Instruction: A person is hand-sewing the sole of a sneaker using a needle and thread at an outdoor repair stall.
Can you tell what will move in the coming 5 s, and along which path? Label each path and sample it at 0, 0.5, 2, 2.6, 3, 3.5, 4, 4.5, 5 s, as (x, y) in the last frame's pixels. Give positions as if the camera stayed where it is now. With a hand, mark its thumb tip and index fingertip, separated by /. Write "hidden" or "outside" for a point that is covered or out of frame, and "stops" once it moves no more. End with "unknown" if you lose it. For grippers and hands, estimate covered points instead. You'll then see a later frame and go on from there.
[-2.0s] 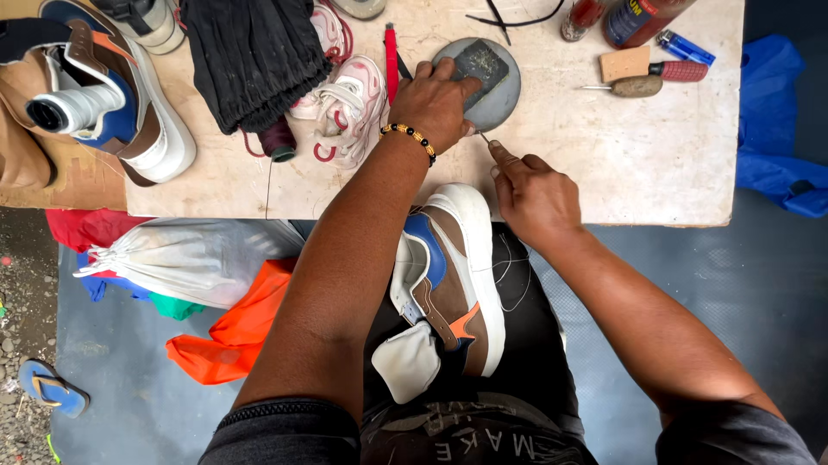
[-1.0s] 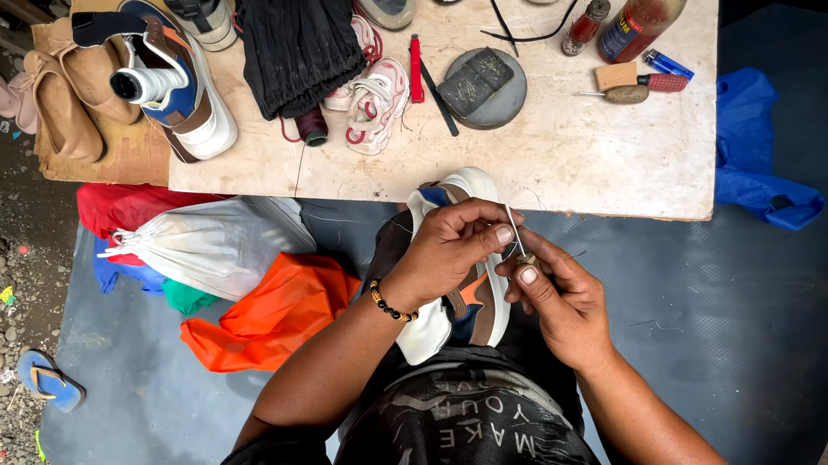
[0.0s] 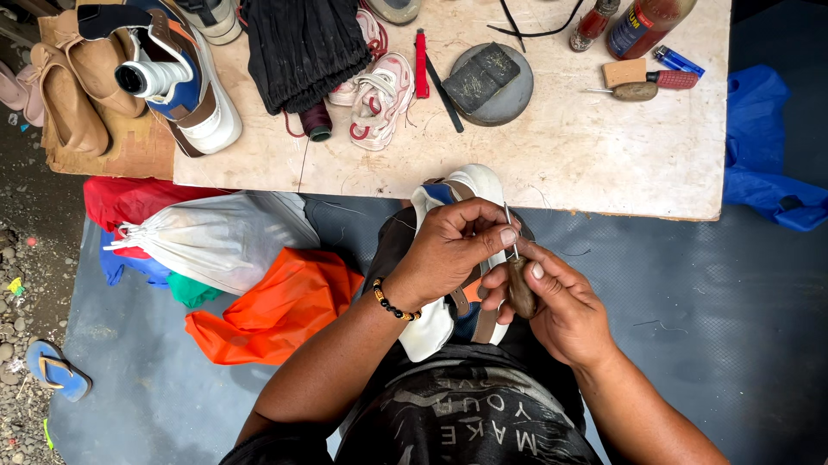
wooden-handled sewing awl: (517, 269) (522, 269) (534, 128) (522, 137) (518, 143) stops
left hand: (517, 231)/(517, 222) (521, 230)/(519, 226) (490, 126)/(501, 85) (488, 128)/(499, 89) stops
right hand: (531, 270)/(508, 240) (541, 267)/(509, 245) (528, 133)/(527, 108) (517, 148)/(518, 123) (515, 153)/(510, 127) (515, 146)/(512, 120) (507, 153)/(503, 125) stops

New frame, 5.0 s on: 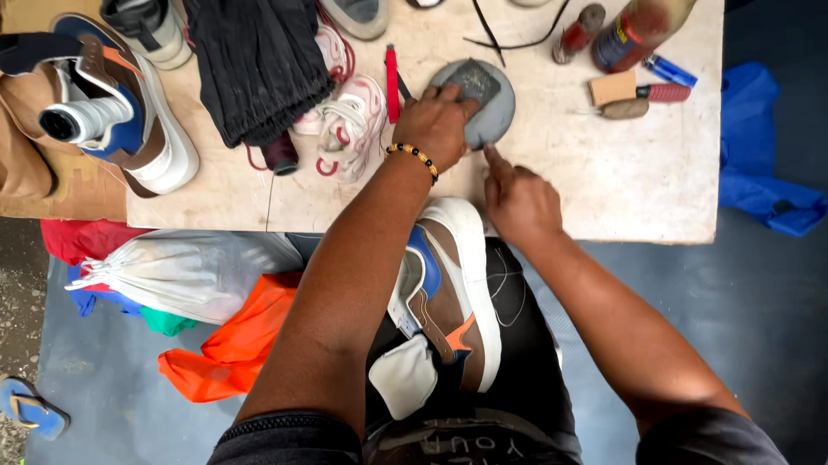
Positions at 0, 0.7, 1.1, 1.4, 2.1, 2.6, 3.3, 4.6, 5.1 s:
wooden-handled sewing awl: (497, 163) (513, 153) (525, 141) (516, 206) (521, 288) (511, 308) (501, 311) (545, 321) (519, 325)
thin white sewing thread: (510, 283) (510, 283) (510, 283) (510, 283) hidden hidden hidden (496, 349) (492, 351)
left hand: (465, 150)/(477, 108) (470, 152)/(481, 113) (471, 152)/(478, 109) (467, 152)/(477, 107) (504, 264)/(513, 247) (503, 277)/(506, 276) (504, 298)/(509, 293) (370, 246)/(381, 254) (442, 283)/(418, 246)
right hand: (491, 178)/(488, 147) (506, 158)/(508, 125) (522, 139)/(518, 114) (519, 206)/(509, 182) (540, 283)/(503, 270) (530, 301)/(497, 289) (518, 316)/(493, 293) (538, 324)/(533, 320) (513, 328)/(495, 294)

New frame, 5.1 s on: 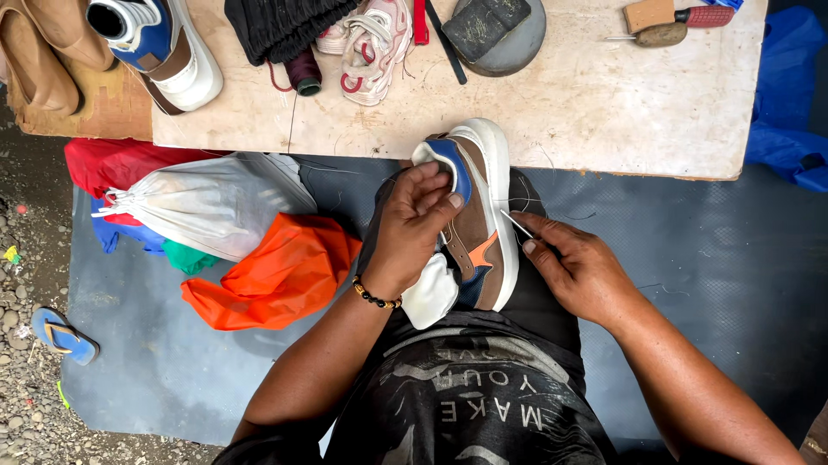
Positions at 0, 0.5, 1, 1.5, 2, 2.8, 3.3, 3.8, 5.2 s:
wooden-handled sewing awl: (533, 236) (519, 222) (517, 218) (515, 205) (504, 199) (505, 200) (498, 196) (512, 203) (531, 236)
thin white sewing thread: (523, 207) (523, 207) (523, 207) (523, 207) (523, 207) (523, 207) (523, 207) (427, 165) (522, 185)
left hand: (459, 198)/(435, 165) (476, 227)/(469, 208) (471, 226)/(469, 213) (476, 226)/(475, 211) (472, 222)/(472, 206) (468, 222)/(468, 206) (469, 217)/(470, 200) (402, 187)/(402, 184) (451, 199)/(456, 196)
right hand: (527, 238)/(511, 206) (515, 222)/(497, 198) (517, 219)/(496, 198) (519, 214)/(500, 202) (510, 207)/(498, 205) (505, 200)/(504, 202) (501, 197)/(507, 201) (513, 206)/(522, 208) (506, 236)/(521, 250)

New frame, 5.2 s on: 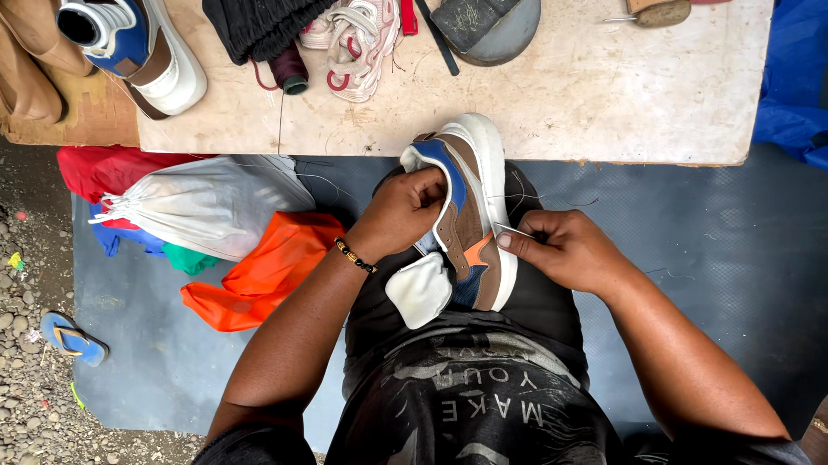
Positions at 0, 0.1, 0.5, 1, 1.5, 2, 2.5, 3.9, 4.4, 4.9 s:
brown, blue and white sneaker: (466, 216) (467, 216) (468, 214) (467, 214) (466, 216) (472, 215) (469, 216) (466, 214) (467, 243) (460, 284)
wooden-handled sewing awl: (530, 236) (531, 231) (524, 220) (551, 236) (525, 201) (531, 212) hidden (529, 212) (537, 273) (544, 285)
thin white sewing thread: (517, 196) (518, 197) (518, 197) (521, 205) (507, 199) (509, 210) (614, 198) (520, 205) (516, 287) (516, 287)
left hand: (447, 201)/(453, 197) (445, 201)/(452, 195) (444, 199)/(451, 196) (446, 198)/(450, 199) (377, 177)/(387, 164) (436, 198)/(444, 184) (416, 192)/(394, 206) (413, 182)/(398, 180) (459, 235)/(453, 206) (471, 263)/(465, 241)
right hand: (504, 237)/(520, 251) (518, 226)/(516, 243) (526, 224)/(516, 209) (551, 231)/(536, 227) (527, 205)/(521, 198) (529, 214)/(524, 206) (733, 214)/(719, 194) (502, 223)/(514, 210) (496, 272)/(516, 222) (516, 286)/(522, 252)

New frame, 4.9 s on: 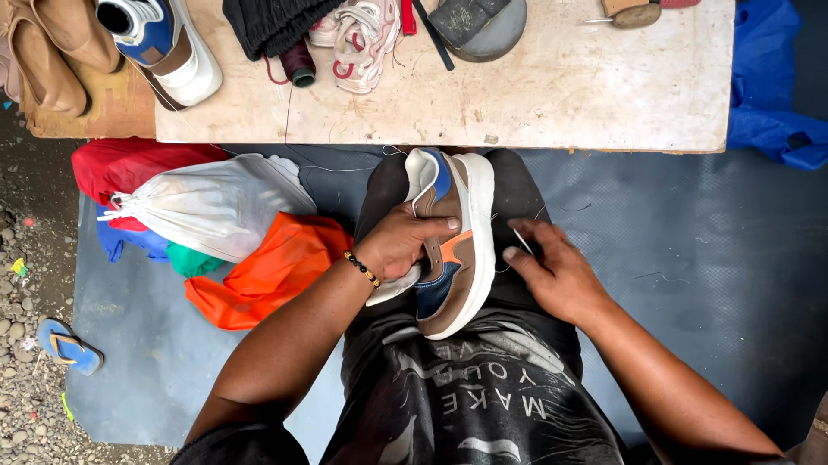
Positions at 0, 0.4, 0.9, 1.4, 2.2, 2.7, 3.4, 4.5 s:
brown, blue and white sneaker: (452, 243) (454, 229) (454, 220) (456, 214) (449, 208) (450, 210) (450, 212) (453, 229)
wooden-handled sewing awl: (532, 253) (522, 230) (507, 223) (504, 216) (488, 208) stops
left hand: (462, 231)/(457, 213) (465, 223)/(462, 211) (462, 217)/(463, 208) (463, 215)/(463, 207) (464, 220)/(465, 206) (465, 219)/(468, 202) (461, 222)/(463, 206) (426, 194)/(433, 193)
right hand: (505, 253)/(511, 225) (525, 236)/(509, 214) (504, 227)/(481, 207) (509, 220)/(484, 205) (498, 211)/(491, 218) (498, 217)/(499, 221) (491, 210)/(499, 216) (487, 208)/(491, 208)

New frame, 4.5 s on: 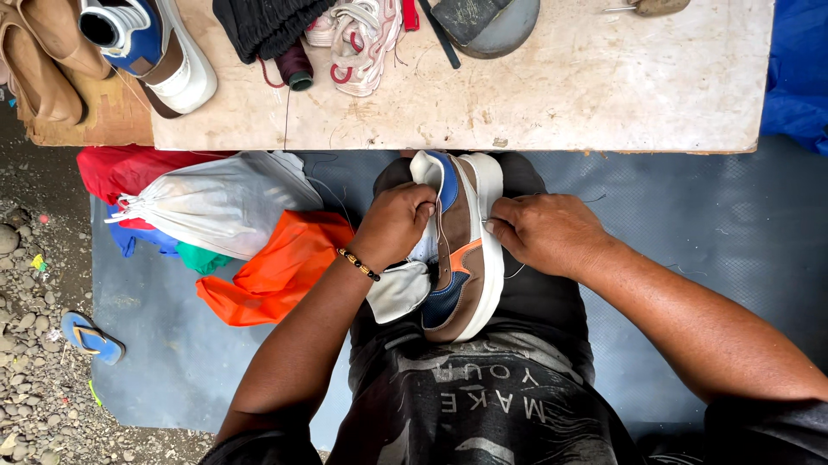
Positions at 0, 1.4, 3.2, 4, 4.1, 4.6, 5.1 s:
wooden-handled sewing awl: (499, 223) (533, 209) hidden (515, 233) (521, 227) (522, 242) (518, 239)
thin white sewing thread: (515, 273) (512, 262) (612, 189) (535, 209) (536, 205) (526, 202) (526, 202)
left hand: (432, 204)/(439, 203) (452, 217)/(448, 219) (369, 200)/(366, 215) (391, 200)/(371, 217) (391, 198)/(374, 198) (443, 211)/(447, 200) (475, 231)/(471, 216)
right hand: (495, 225)/(500, 223) (493, 230)/(535, 222) unknown

